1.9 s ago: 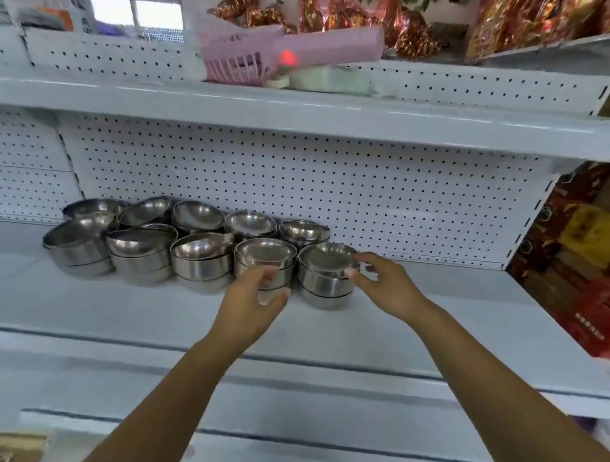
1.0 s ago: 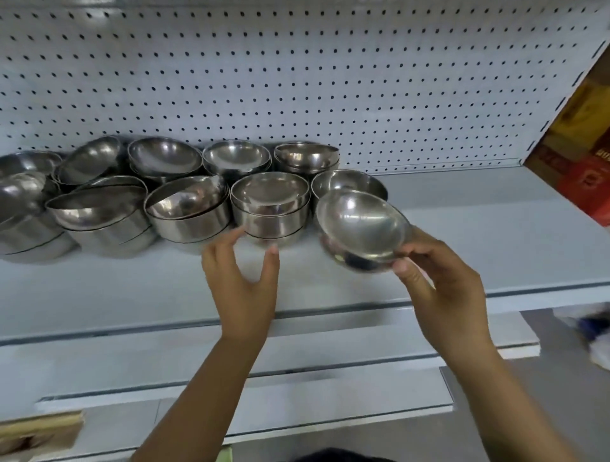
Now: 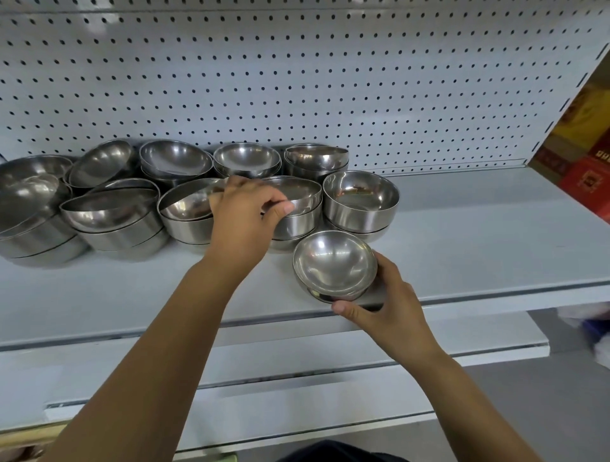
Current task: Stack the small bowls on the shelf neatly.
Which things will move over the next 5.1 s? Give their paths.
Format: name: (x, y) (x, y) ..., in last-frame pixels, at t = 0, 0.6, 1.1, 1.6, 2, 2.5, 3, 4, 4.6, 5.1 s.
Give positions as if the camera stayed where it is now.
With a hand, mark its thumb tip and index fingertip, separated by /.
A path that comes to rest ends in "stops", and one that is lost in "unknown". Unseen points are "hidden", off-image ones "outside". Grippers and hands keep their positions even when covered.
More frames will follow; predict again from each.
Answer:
small steel bowl: (335, 267) (336, 279) (338, 293) (349, 289) (368, 282) (371, 280) (356, 286) (342, 303) (343, 300) (328, 302)
small steel bowl: (294, 194) (326, 226) (336, 258) (340, 256) (349, 253) (349, 252) (340, 255) (341, 292) (343, 287) (327, 292)
small steel bowl: (316, 157) (316, 157) (316, 157) (316, 157) (317, 156) (312, 155) (334, 146) (339, 251) (342, 249) (320, 254)
small steel bowl: (191, 199) (191, 199) (191, 199) (191, 199) (191, 199) (191, 199) (191, 199) (191, 199) (191, 199) (203, 196)
left hand: (290, 204)/(286, 211) (308, 256)/(309, 254) (330, 292)/(312, 255) (366, 286)/(304, 239) (378, 278)/(302, 243) (377, 278)/(300, 244) (366, 291)/(298, 247) (328, 298)/(299, 249) (239, 248)/(223, 231) (201, 198)/(196, 207)
right hand: (332, 309)/(359, 250) (341, 302)/(361, 251) (374, 278)/(381, 255) (387, 167)/(386, 163) (339, 155)/(334, 146) (336, 156)/(336, 162) (367, 160)/(366, 153) (365, 282)/(366, 245) (357, 287)/(371, 230) (338, 294)/(348, 234)

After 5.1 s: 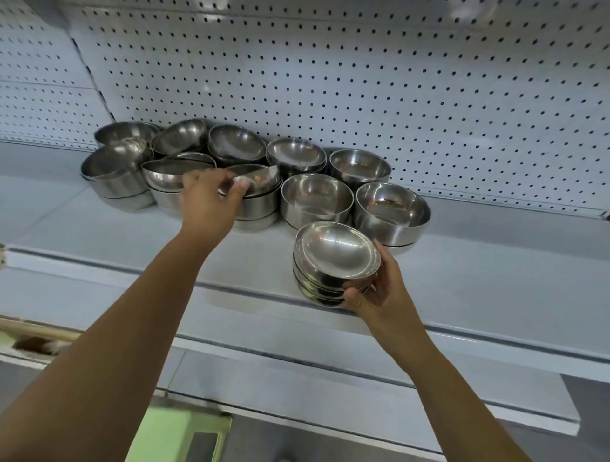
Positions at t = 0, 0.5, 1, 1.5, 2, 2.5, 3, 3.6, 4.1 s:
small steel bowl: (329, 297) (329, 298) (330, 300) (332, 303) (305, 310) (243, 288) (244, 281) (238, 282) (239, 283)
small steel bowl: (331, 288) (331, 289) (332, 290) (333, 292) (306, 297) (249, 278) stops
small steel bowl: (336, 253) (338, 254) (338, 253) (336, 278) (308, 282) (254, 265) (256, 262) (250, 262) (251, 264)
small steel bowl: (251, 179) (253, 184) (270, 171) (341, 242) (310, 241) (264, 229) (273, 226) (273, 228) (268, 249)
small steel bowl: (174, 173) (174, 173) (174, 173) (174, 173) (174, 173) (174, 173) (180, 172) (207, 155) (252, 216)
left hand: (246, 181)/(241, 187) (250, 180)/(251, 189) (257, 163)/(260, 174) (324, 263)/(325, 261) (288, 265)/(271, 222) (155, 198)/(141, 183) (167, 185)/(157, 173) (171, 171)/(161, 155) (213, 226)/(209, 207)
right hand: (338, 292)/(367, 241) (343, 294)/(360, 246) (345, 293)/(359, 248) (347, 289)/(366, 240) (309, 295)/(340, 241) (249, 281)/(294, 232) (255, 279)/(284, 249) (246, 277)/(282, 251) (247, 276)/(284, 250)

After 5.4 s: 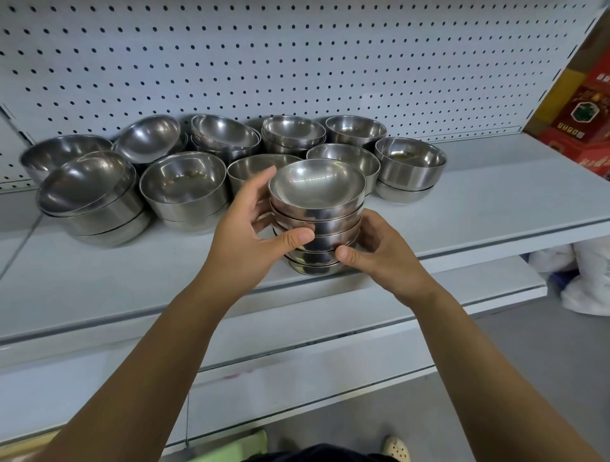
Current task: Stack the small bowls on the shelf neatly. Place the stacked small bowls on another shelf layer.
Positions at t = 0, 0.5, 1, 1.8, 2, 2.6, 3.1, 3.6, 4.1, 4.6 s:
small steel bowl: (315, 269) (340, 273) (524, 285) outside outside outside outside outside outside outside
small steel bowl: (316, 257) (341, 262) (529, 276) outside outside outside outside outside outside outside
small steel bowl: (317, 243) (342, 248) (535, 265) outside outside outside outside outside outside outside
small steel bowl: (317, 227) (344, 231) (543, 251) outside outside outside outside outside outside outside
small steel bowl: (317, 190) (347, 193) (559, 211) outside outside outside outside outside outside outside
left hand: (311, 233)/(276, 170) (340, 241)/(311, 175) (562, 235)/(531, 181) outside outside outside outside outside outside outside
right hand: (333, 250)/(339, 220) (339, 285)/(363, 220) (510, 298)/(558, 242) outside outside outside outside outside outside outside

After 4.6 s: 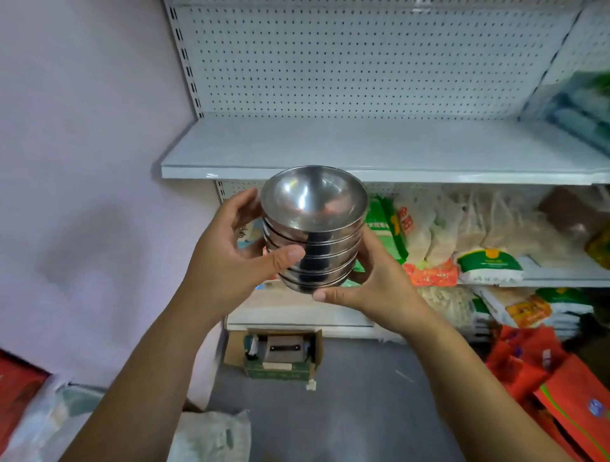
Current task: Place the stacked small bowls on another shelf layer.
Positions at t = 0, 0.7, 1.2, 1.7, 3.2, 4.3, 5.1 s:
small steel bowl: (314, 286) (225, 137) (227, 144) (229, 141) (211, 112) hidden hidden
small steel bowl: (314, 276) (225, 132) (226, 139) (229, 137) (210, 107) hidden hidden
small steel bowl: (315, 264) (226, 126) (226, 134) (228, 132) (209, 102) hidden hidden
small steel bowl: (315, 250) (226, 119) (225, 129) (227, 126) (208, 95) hidden hidden
small steel bowl: (315, 203) (224, 92) (222, 108) (223, 107) (206, 82) hidden hidden
left hand: (297, 253)/(262, 191) (212, 109)/(202, 78) (216, 126)/(207, 103) (202, 118)/(191, 113) (191, 140)/(176, 142) (279, 253)/(261, 246) outside
right hand: (315, 294)/(334, 224) (228, 150)/(245, 114) (228, 152)/(240, 125) (222, 146)/(236, 124) (198, 112)/(227, 101) (308, 236)/(302, 226) outside

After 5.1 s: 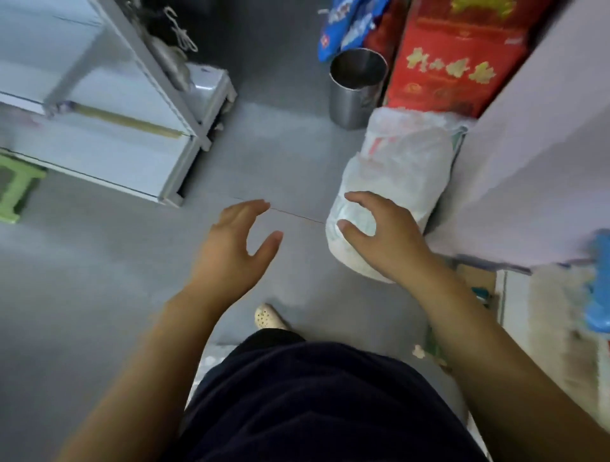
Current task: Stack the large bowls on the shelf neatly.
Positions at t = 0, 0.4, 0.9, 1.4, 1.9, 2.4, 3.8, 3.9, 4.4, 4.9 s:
left hand: (279, 234)/(268, 206) (28, 165)/(10, 148) outside outside outside outside outside outside outside outside
right hand: (341, 221)/(346, 194) (106, 132)/(105, 108) (6, 49)/outside outside outside outside outside outside outside outside

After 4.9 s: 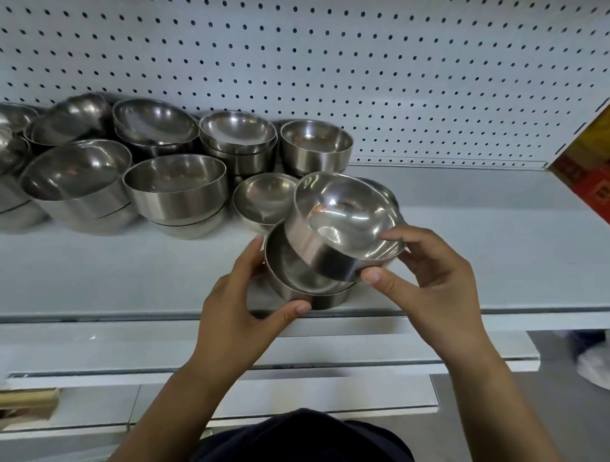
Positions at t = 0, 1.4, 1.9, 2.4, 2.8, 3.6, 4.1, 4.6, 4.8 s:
large steel bowl: (345, 226) (287, 251) (296, 277) (326, 286) (350, 279) (349, 280) (361, 288) (319, 288) (303, 289)
large steel bowl: (305, 272) (282, 305) (298, 310) (332, 304) (358, 293) (360, 297) (373, 308) (323, 307) (304, 308)
large steel bowl: (176, 189) (176, 173) (291, 206) (292, 225) (295, 225) (295, 233) (314, 258) (299, 265) (295, 268)
large steel bowl: (315, 147) (315, 147) (315, 147) (315, 147) (317, 148) (300, 144) (296, 195) stops
left hand: (310, 311)/(270, 233) (182, 206)/(143, 192) (275, 255)/(240, 213) (295, 273)/(249, 226) (354, 267)/(242, 207) (338, 269)/(242, 212) (326, 252)/(240, 197) (314, 247)/(245, 150) (306, 254)/(235, 143)
right hand: (366, 273)/(379, 236) (291, 320)/(337, 212) (369, 237)/(369, 193) (349, 162)/(351, 146) (330, 159)/(333, 155) (372, 165)/(368, 146) (379, 214)/(346, 136) (327, 316)/(341, 220) (306, 322)/(335, 224)

